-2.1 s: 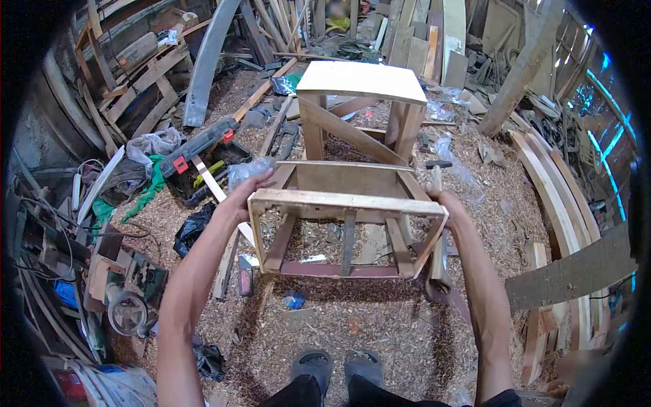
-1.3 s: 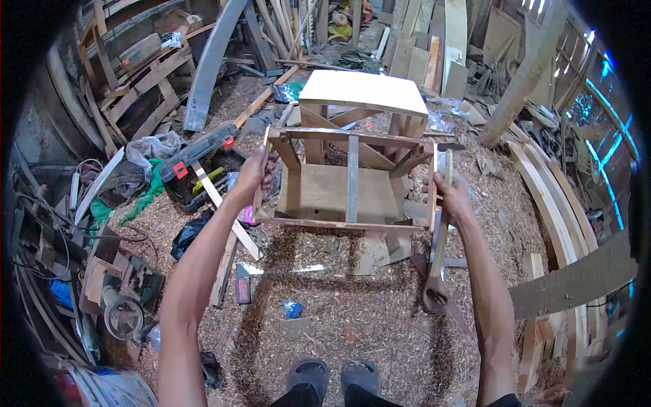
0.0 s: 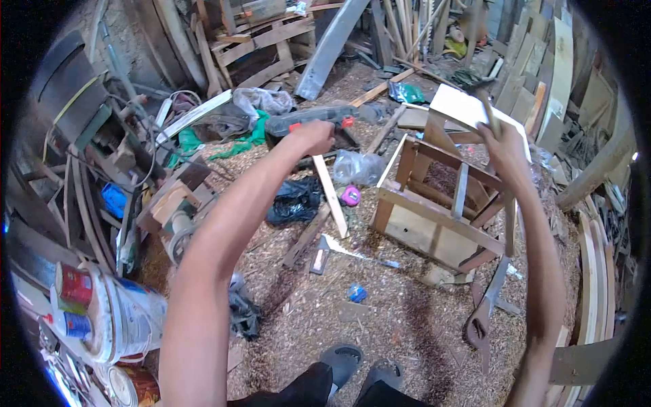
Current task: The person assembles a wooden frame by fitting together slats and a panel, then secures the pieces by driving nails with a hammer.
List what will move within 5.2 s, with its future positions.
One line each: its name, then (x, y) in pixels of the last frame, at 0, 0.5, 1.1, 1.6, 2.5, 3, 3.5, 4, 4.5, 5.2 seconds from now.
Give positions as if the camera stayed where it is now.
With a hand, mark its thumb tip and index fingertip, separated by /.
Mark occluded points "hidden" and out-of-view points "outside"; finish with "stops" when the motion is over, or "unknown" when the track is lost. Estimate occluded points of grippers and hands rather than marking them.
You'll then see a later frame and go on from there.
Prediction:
hammer with wooden handle: (503, 168) (359, 231) (355, 236) (419, 272) (442, 318) stops
pale flat wooden slat: (328, 187) (328, 187) (324, 175) (343, 224) (419, 253) (467, 187) (458, 180) (451, 178) (438, 230) (439, 210)
left hand: (332, 141)/(329, 136) (287, 208)/(288, 205) (314, 206)/(321, 189) (339, 236)/(356, 226) (415, 266)/(429, 248) (411, 165)/(413, 150) (404, 159)/(404, 150) (385, 144)/(388, 156) (368, 204)/(368, 197) (374, 183)/(375, 181)
right hand: (480, 126)/(488, 135) (344, 219)/(351, 215) (339, 224)/(346, 222) (405, 270)/(407, 262) (484, 290)/(483, 277) (530, 225)/(529, 222) (519, 212)/(519, 210) (518, 215)/(518, 213) (507, 267)/(511, 260) (511, 249)/(514, 244)

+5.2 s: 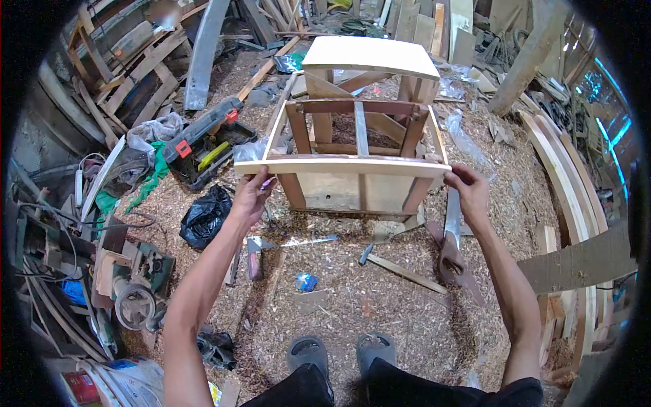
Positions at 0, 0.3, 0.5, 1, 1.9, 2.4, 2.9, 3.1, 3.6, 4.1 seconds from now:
wooden frame with white panel: (358, 158) (352, 153) (353, 153) (357, 154) (349, 199) stops
pale flat wooden slat: (344, 167) (341, 144) (336, 145) (342, 146) (338, 135) (334, 147) (334, 145) (329, 175) (337, 218) (331, 227)
left hand: (263, 168)/(266, 165) (259, 143)/(262, 141) (257, 146)/(261, 144) (259, 148)/(258, 143) (258, 127)/(256, 135) (269, 140)/(266, 144) (267, 140)/(264, 146) (253, 165)/(252, 170) (250, 207)/(253, 209) (245, 217)/(248, 217)
right hand: (449, 176)/(449, 169) (445, 153)/(445, 147) (440, 155)/(441, 152) (439, 161)/(442, 155) (442, 154)/(442, 154) (423, 157)/(424, 160) (422, 156)/(423, 159) (432, 190)/(431, 188) (434, 234)/(434, 228) (436, 237)/(435, 231)

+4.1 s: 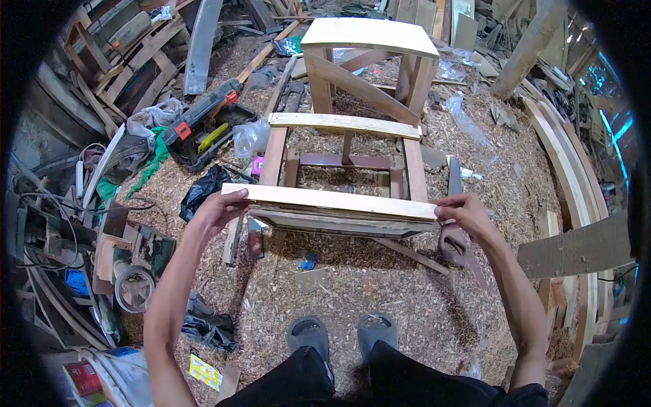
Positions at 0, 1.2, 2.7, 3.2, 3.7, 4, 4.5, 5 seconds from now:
wooden frame with white panel: (346, 175) (346, 175) (346, 175) (346, 175) (347, 169) (347, 161) (345, 165) (345, 171)
pale flat wooden slat: (331, 200) (331, 217) (332, 216) (330, 215) (337, 193) (340, 161) (332, 188) (333, 209)
left hand: (244, 193)/(247, 193) (248, 209)/(251, 210) (246, 206)/(249, 208) (247, 202)/(248, 207) (248, 184)/(250, 186) (246, 157)/(249, 161) (251, 180)/(252, 184) (257, 203)/(262, 204)
right hand: (437, 211)/(437, 206) (436, 222)/(432, 217) (433, 224)/(434, 224) (432, 222)/(432, 220) (447, 198)/(441, 202) (451, 174)/(445, 172) (443, 192)/(440, 195) (440, 209)/(437, 209)

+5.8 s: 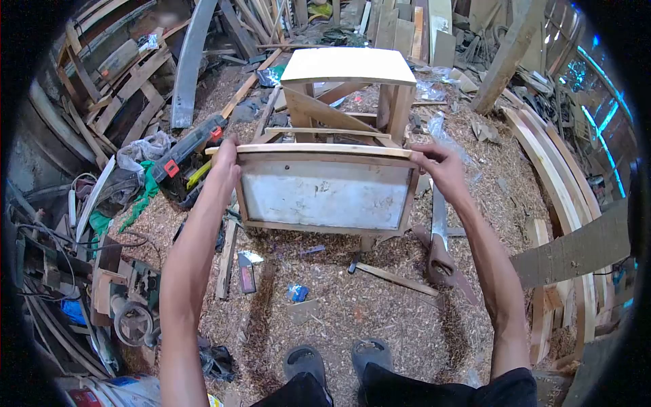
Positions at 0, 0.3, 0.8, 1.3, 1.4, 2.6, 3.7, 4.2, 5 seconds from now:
wooden frame with white panel: (325, 183) (325, 183) (326, 183) (328, 185) (328, 186) (328, 206) stops
pale flat wooden slat: (309, 149) (309, 148) (311, 149) (321, 150) (321, 151) (320, 221) (321, 240) (319, 242) (313, 243)
left hand: (238, 138)/(239, 145) (237, 137)/(240, 142) (256, 174)/(252, 142) (259, 164)/(266, 145) (258, 166)/(265, 146) (240, 221)/(239, 207) (230, 226)/(232, 225) (228, 233)/(230, 232) (232, 238)/(234, 238)
right hand: (413, 159)/(415, 152) (411, 172)/(412, 151) (414, 169)/(413, 149) (412, 169)/(416, 150) (411, 172)/(414, 154) (412, 225)/(412, 217) (417, 240)/(417, 239) (415, 242)/(416, 242) (418, 235)/(418, 233)

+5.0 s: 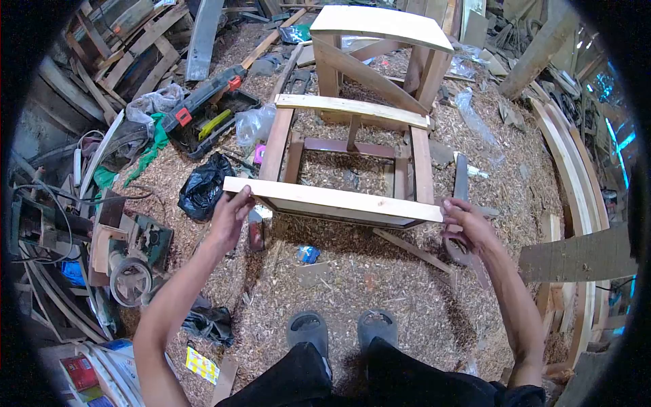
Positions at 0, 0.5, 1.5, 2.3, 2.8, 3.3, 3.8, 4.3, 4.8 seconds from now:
wooden frame with white panel: (350, 165) (349, 161) (350, 139) (353, 117) stops
pale flat wooden slat: (335, 199) (332, 198) (338, 89) (345, 66) (345, 65) (348, 65) (350, 65) (348, 68) (342, 67)
left hand: (245, 188)/(247, 189) (253, 186)/(265, 188) (254, 77)/(262, 88) (271, 56)/(274, 64) (268, 58)/(270, 67) (258, 62)/(264, 70) (256, 61)/(264, 70) (256, 68)/(258, 72) (255, 67)/(258, 73)
right hand: (446, 204)/(444, 203) (434, 212)/(429, 210) (447, 94)/(438, 109) (451, 82)/(442, 80) (446, 82)/(440, 79) (455, 84)/(445, 81) (453, 85)/(444, 85) (454, 84)/(448, 85) (449, 87)/(447, 84)

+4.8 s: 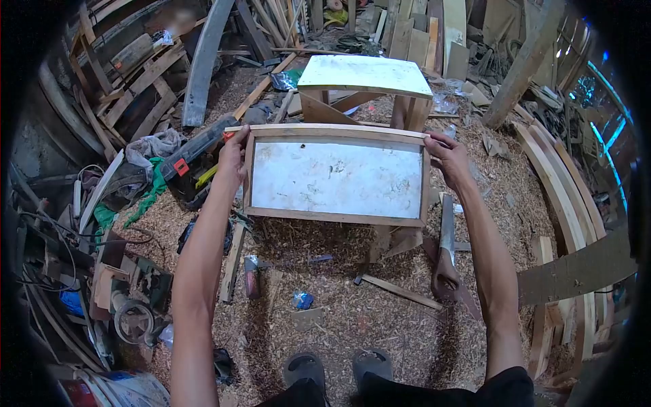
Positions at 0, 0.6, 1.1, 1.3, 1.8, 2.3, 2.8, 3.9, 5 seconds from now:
wooden frame with white panel: (337, 178) (334, 167) (334, 170) (336, 166) (335, 170) (335, 170) (335, 160) (344, 224) (344, 224)
pale flat wooden slat: (327, 127) (324, 108) (321, 117) (322, 116) (312, 112) (334, 202) (332, 164) (341, 190) (336, 173)
left hand: (247, 126)/(250, 132) (237, 108)/(241, 114) (245, 122)/(247, 125) (252, 119)/(256, 122) (231, 121)/(234, 120) (245, 208)/(240, 202) (245, 168)/(241, 164) (267, 185)/(268, 187) (258, 168)/(258, 172)
right hand: (427, 138)/(426, 134) (426, 121)/(429, 119) (407, 121)/(409, 120) (405, 117)/(408, 115) (410, 114)/(413, 106) (434, 200)/(435, 183) (429, 165)/(422, 160) (428, 191)/(429, 193) (423, 177)/(424, 177)

